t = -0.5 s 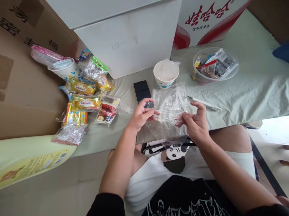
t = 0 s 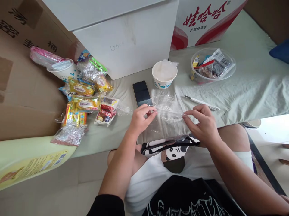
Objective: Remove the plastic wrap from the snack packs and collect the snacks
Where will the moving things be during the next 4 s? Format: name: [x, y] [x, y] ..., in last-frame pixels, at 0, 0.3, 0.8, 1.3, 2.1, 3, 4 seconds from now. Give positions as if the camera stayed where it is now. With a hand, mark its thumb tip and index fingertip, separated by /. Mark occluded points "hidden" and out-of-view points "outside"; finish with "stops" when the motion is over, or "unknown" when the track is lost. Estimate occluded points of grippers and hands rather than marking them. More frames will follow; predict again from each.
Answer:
clear plastic wrap: [168, 114] [172, 125] [169, 114] [169, 121] [171, 123] [155, 91] hidden
left hand: [157, 112]/[157, 112] [151, 108]/[150, 114] [158, 114]/[158, 112] [148, 105]/[152, 118] [172, 119]/[169, 110] [154, 95]/[148, 95] [172, 56]/[170, 58]
right hand: [185, 116]/[184, 117] [186, 113]/[183, 112] [177, 115]/[177, 114] [187, 112]/[183, 124] [176, 126]/[172, 115] [176, 105]/[174, 109] [176, 103]/[176, 109]

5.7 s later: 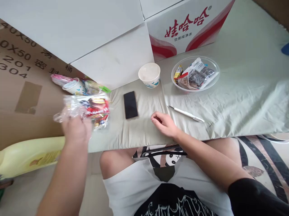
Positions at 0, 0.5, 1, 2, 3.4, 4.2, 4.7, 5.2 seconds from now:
red and white snack pack bundle: [95, 106] [151, 115] [142, 114] [154, 119] [151, 114] [155, 111] [154, 112] [158, 117]
white utility knife: [186, 113] [186, 113] [186, 113] [186, 113] [175, 110] [166, 116] [173, 110] [175, 104]
left hand: [93, 105]/[90, 104] [143, 114]/[148, 107] [145, 108]/[138, 101] unknown
right hand: [152, 120]/[152, 121] [154, 125]/[153, 111] [157, 122]/[155, 112] [161, 122]/[157, 124] [175, 111]/[173, 110] [162, 116]/[163, 123] [172, 116]/[173, 122] [167, 116]/[163, 111]

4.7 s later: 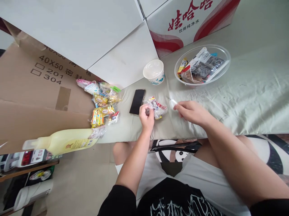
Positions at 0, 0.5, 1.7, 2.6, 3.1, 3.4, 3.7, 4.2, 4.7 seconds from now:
red and white snack pack bundle: [157, 108] [161, 112] [164, 112] [160, 110] [161, 111] [163, 110] [162, 110] [163, 109] [171, 108]
white utility knife: [175, 105] [178, 99] stops
left hand: [151, 108]/[150, 109] [155, 110]/[152, 107] [159, 112]/[158, 108] [160, 106]/[155, 113] [154, 109]/[152, 113] [159, 109]/[156, 110] [150, 102]/[148, 106] [158, 106]/[155, 107] [145, 101]/[144, 105]
right hand: [173, 111]/[175, 118] [168, 111]/[165, 107] [176, 101]/[173, 102] [163, 116]/[160, 115] [166, 111]/[162, 109] [167, 111]/[163, 105] [166, 109]/[167, 101] [166, 111]/[166, 100] [166, 106]/[163, 103]

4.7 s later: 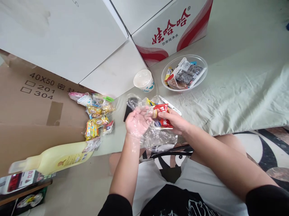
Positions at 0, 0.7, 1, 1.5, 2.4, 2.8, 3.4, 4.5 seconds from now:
clear plastic wrap: [151, 133] [140, 125] [143, 123] [146, 124] [149, 124] [148, 125] [146, 121] [145, 125]
red and white snack pack bundle: [162, 115] [157, 113] [161, 111] [169, 98] [188, 70] [184, 76] stops
left hand: [137, 110]/[136, 114] [126, 115]/[125, 117] [127, 115]/[127, 117] [127, 112]/[127, 117] [129, 115]/[127, 118] [129, 115]/[127, 118] [124, 115]/[129, 120] [124, 126]/[121, 125]
right hand: [156, 114]/[154, 110] [155, 119]/[152, 106] [160, 117]/[157, 100] unknown

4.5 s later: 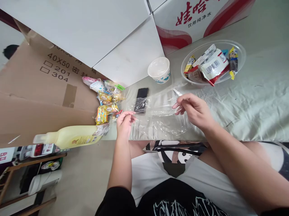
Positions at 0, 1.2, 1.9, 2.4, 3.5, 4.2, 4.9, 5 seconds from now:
clear plastic wrap: [156, 117] [165, 132] [165, 108] [165, 100] [166, 109] [148, 81] hidden hidden
white paper cup with blue print: [159, 70] [159, 70] [159, 70] [159, 70] [159, 70] [159, 70] [162, 65] [164, 63]
left hand: [133, 115]/[130, 114] [154, 101]/[152, 105] [155, 104]/[156, 106] [166, 100]/[160, 89] [151, 100]/[153, 107] [151, 72]/[147, 70] [168, 73]/[166, 75] [171, 70]/[169, 73]
right hand: [180, 103]/[178, 106] [170, 131]/[166, 128] [176, 109]/[171, 113] [172, 106]/[178, 92] [177, 101]/[178, 109] [182, 97]/[182, 97] [210, 83]/[211, 79] [207, 80]/[210, 79]

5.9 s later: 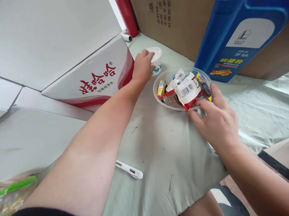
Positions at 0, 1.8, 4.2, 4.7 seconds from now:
left hand: [154, 67]/[158, 58] outside outside outside/[57, 215]
right hand: [190, 109]/[193, 109] [122, 176]/[118, 168] outside unknown

